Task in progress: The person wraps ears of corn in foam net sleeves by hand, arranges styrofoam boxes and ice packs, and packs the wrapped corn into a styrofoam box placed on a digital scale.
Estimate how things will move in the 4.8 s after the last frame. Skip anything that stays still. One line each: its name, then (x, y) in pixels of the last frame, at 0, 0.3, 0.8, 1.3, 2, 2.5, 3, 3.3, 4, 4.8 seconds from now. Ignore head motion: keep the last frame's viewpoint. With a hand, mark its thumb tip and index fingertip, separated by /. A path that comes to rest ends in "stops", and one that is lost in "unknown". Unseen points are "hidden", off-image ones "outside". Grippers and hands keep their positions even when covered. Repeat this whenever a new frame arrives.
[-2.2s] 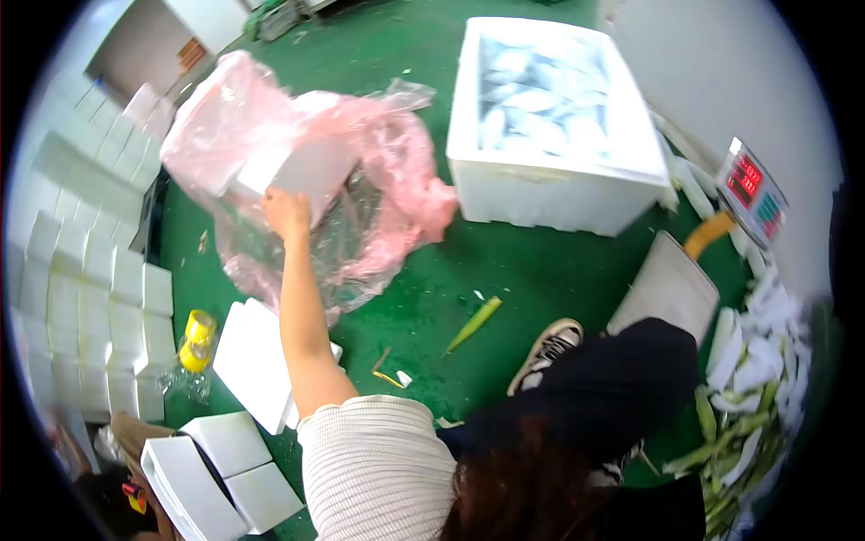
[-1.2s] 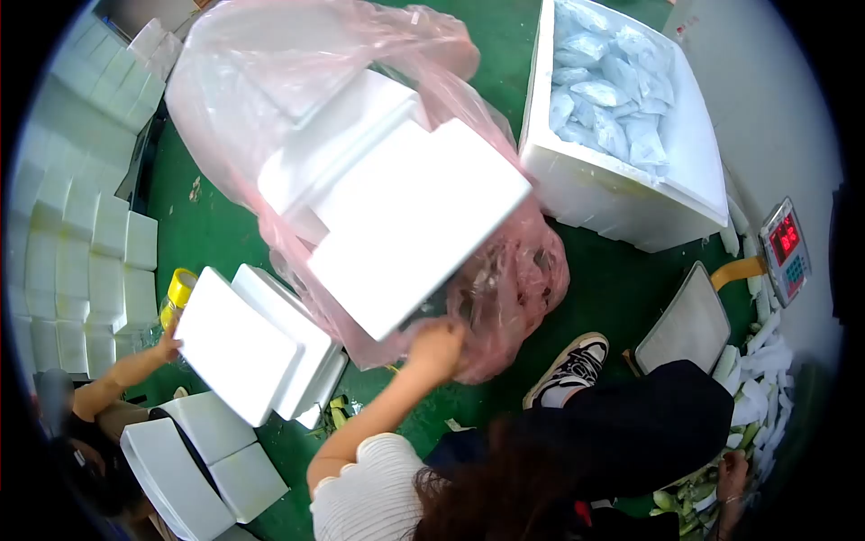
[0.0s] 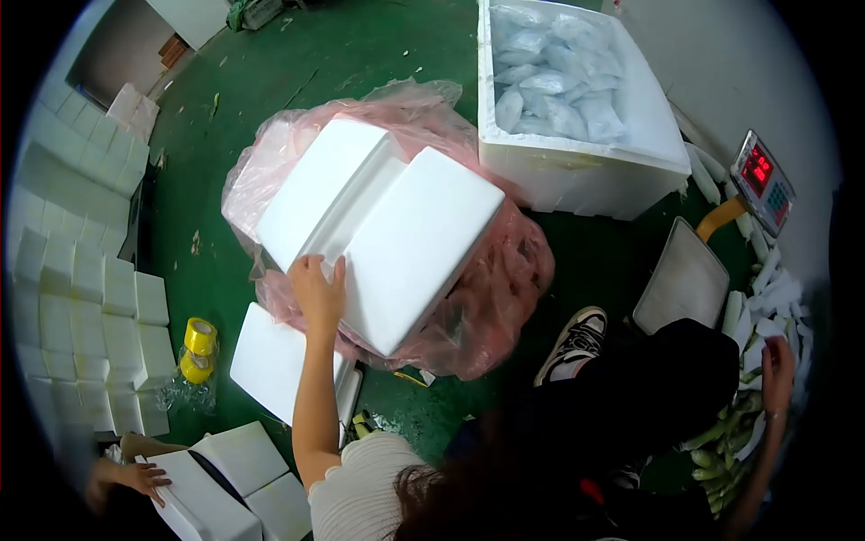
small white styrofoam box: (419, 250) (457, 260) (448, 265) (439, 253) (665, 233) (723, 295) (701, 301) stops
ear of corn in foam net: hidden hidden hidden hidden (731, 326) (731, 326) (731, 326) (731, 326) (706, 375) (704, 380)
left hand: (335, 257)/(315, 252) (389, 309)/(375, 304) (376, 258)/(365, 237) (328, 237)/(321, 220) (292, 214)/(286, 203) (665, 171)/(682, 153) (723, 429)/(738, 424) (703, 402)/(709, 388) (710, 381)/(702, 358) (701, 425)/(705, 421)
right hand: (768, 353)/(769, 346) (598, 326)/(586, 286) (434, 362)/(398, 311) (396, 362)/(363, 319) (711, 428)/(741, 406) (734, 386)/(749, 366) (722, 416)/(728, 406) (747, 331)/(752, 323) (701, 402)/(713, 393) (704, 445)/(700, 437)

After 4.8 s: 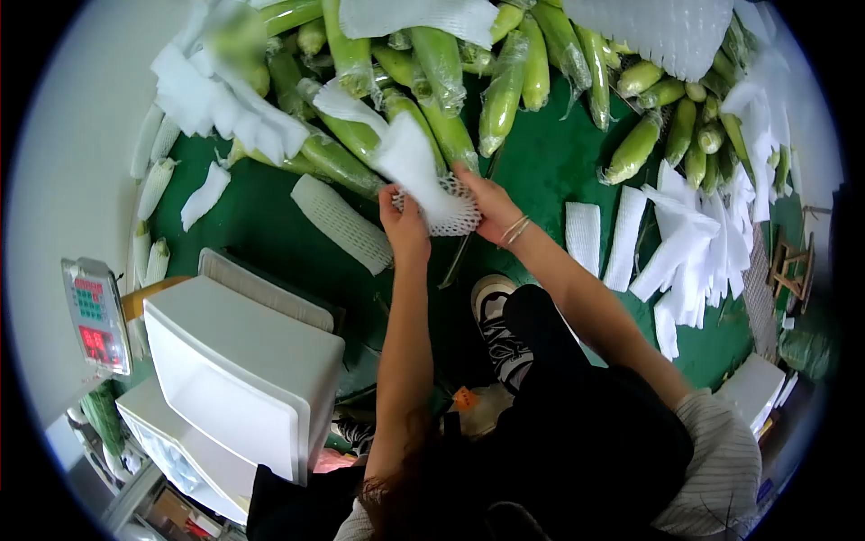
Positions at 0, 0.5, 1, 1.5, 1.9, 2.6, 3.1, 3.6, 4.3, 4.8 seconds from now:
ear of corn: (409, 122) (446, 229) (400, 170) (418, 209) (418, 273) (450, 291) stops
ear of corn: (453, 135) (453, 135) (453, 135) (453, 135) (453, 135) (453, 135) (453, 135) (455, 156) (463, 163) (476, 205)
white foam net sleeve: (426, 176) (411, 307) (355, 187) (420, 218) (422, 277) (450, 291) stops
white foam net sleeve: (349, 108) (349, 108) (349, 108) (349, 108) (349, 108) (489, 228) (442, 213) (434, 254) (462, 154) (475, 209)
left hand: (421, 195)/(412, 183) (429, 253)/(438, 241) (361, 171)/(348, 158) (389, 227)/(390, 211) (440, 287)/(402, 274) (461, 166)/(460, 158) (455, 161)/(446, 157) (450, 190)/(464, 188) (434, 144)/(432, 152) (480, 259)/(440, 232)
right hand: (462, 165)/(446, 182) (472, 237)/(475, 241) (407, 139)/(404, 147) (445, 230)/(444, 232) (409, 202)/(393, 195) (474, 150)/(477, 149) (478, 164)/(472, 157) (473, 207)/(479, 194) (473, 164)/(471, 177) (495, 268)/(493, 259)

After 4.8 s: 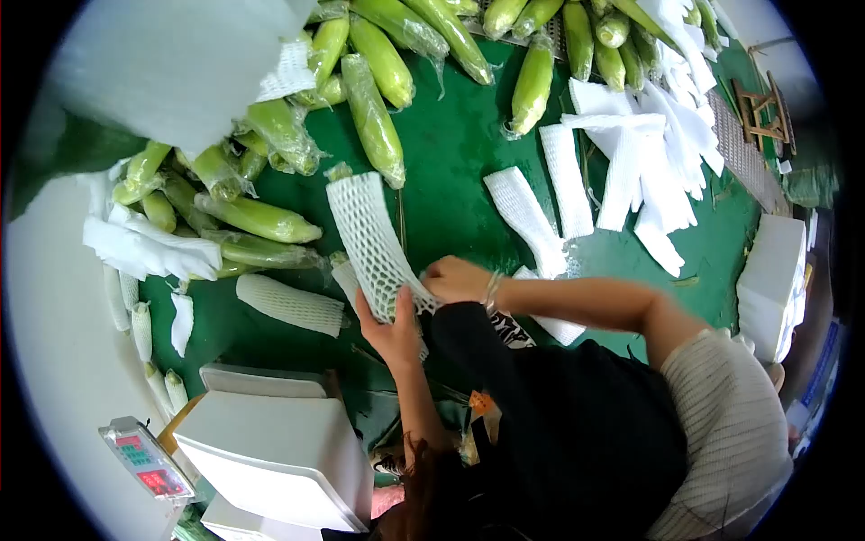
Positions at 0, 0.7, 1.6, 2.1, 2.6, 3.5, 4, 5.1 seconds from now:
ear of corn: (372, 243) (325, 340) stops
ear of corn: (374, 119) (374, 119) (376, 159) (377, 183) (361, 271) (392, 336) stops
ear of corn: (266, 252) (266, 252) (266, 252) (266, 252) (266, 252) (266, 252) (266, 252) (305, 303)
white foam net sleeve: (374, 246) (325, 340) stops
white foam net sleeve: (524, 216) (395, 224) (369, 169) (380, 192) (339, 279) (393, 339) stops
white foam net sleeve: hidden hidden hidden hidden hidden (307, 248) (296, 267) (298, 299)
white foam net sleeve: hidden hidden hidden hidden hidden hidden (392, 169) (376, 179)
left hand: (402, 290)/(359, 279) (373, 163)/(376, 151) (363, 142)/(349, 138) (337, 190)/(360, 185) (298, 316)/(259, 264) (267, 285)/(266, 269) (294, 255)/(288, 248) (321, 311)/(293, 311)
right hand: (431, 283)/(429, 274) (384, 154)/(386, 144) (395, 122)/(395, 134) (370, 134)/(379, 147) (346, 269)/(340, 262) (276, 273)/(276, 261) (305, 256)/(310, 250) (370, 173)/(342, 141)

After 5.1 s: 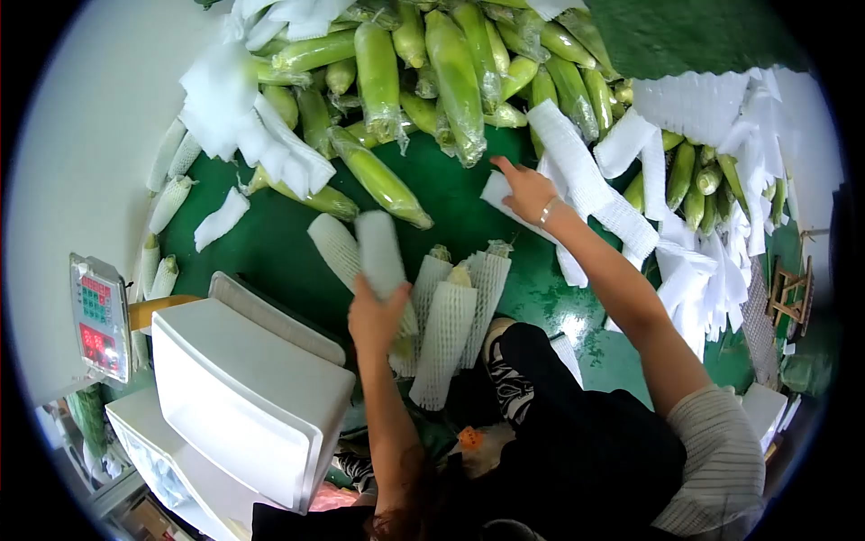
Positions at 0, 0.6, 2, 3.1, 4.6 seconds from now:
ear of corn: (381, 179) (381, 179) (402, 238) hidden (457, 267)
ear of corn: (456, 84) (456, 84) (456, 84) (471, 80) (410, 273)
white foam net sleeve: (383, 264) (399, 273) stops
white foam net sleeve: (514, 203) (405, 183) (402, 241) hidden (457, 267)
white foam net sleeve: (568, 156) (568, 156) (554, 122) (467, 213) (410, 273)
left hand: (403, 285)/(365, 272) (368, 187)/(372, 189) (411, 262)/(395, 244) (501, 127)/(469, 147) (449, 287)/(420, 255)
right hand: (504, 196)/(499, 158) (407, 176)/(404, 181) (543, 143)/(551, 117) (500, 153)/(503, 166) (582, 145)/(582, 101)

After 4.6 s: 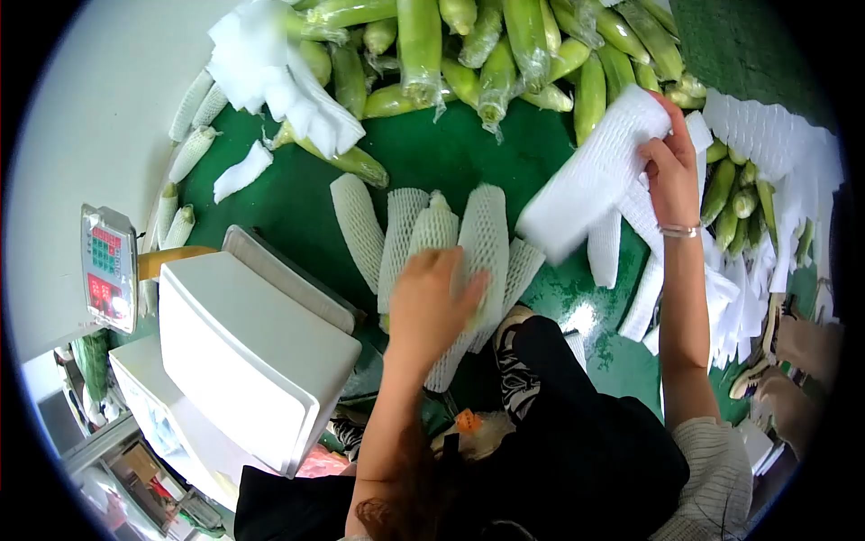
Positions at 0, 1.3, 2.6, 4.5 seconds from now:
ear of corn: (432, 250) (455, 252) hidden hidden
ear of corn: (345, 158) (356, 153) (563, 210) (563, 210)
white foam net sleeve: (432, 250) (455, 248) hidden hidden
white foam net sleeve: (595, 173) (372, 219) (563, 210) (563, 210)
left hand: (472, 270)/(446, 233) (359, 157)/(391, 150) (410, 170)/(407, 188) unknown
right hand: (631, 143)/(637, 97) (393, 168)/(415, 170) (438, 160)/(447, 175) unknown

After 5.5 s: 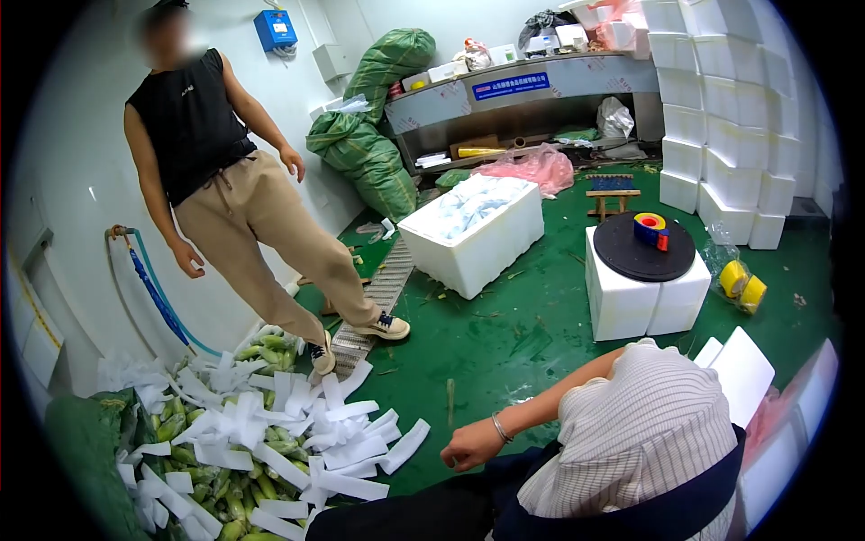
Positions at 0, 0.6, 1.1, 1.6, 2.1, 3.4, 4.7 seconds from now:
left hand: (342, 528)/(312, 526) (342, 540)/(313, 540) outside outside outside unknown
right hand: (458, 472)/(454, 467) (461, 480)/(456, 475) (387, 486)/(374, 483) outside outside outside unknown

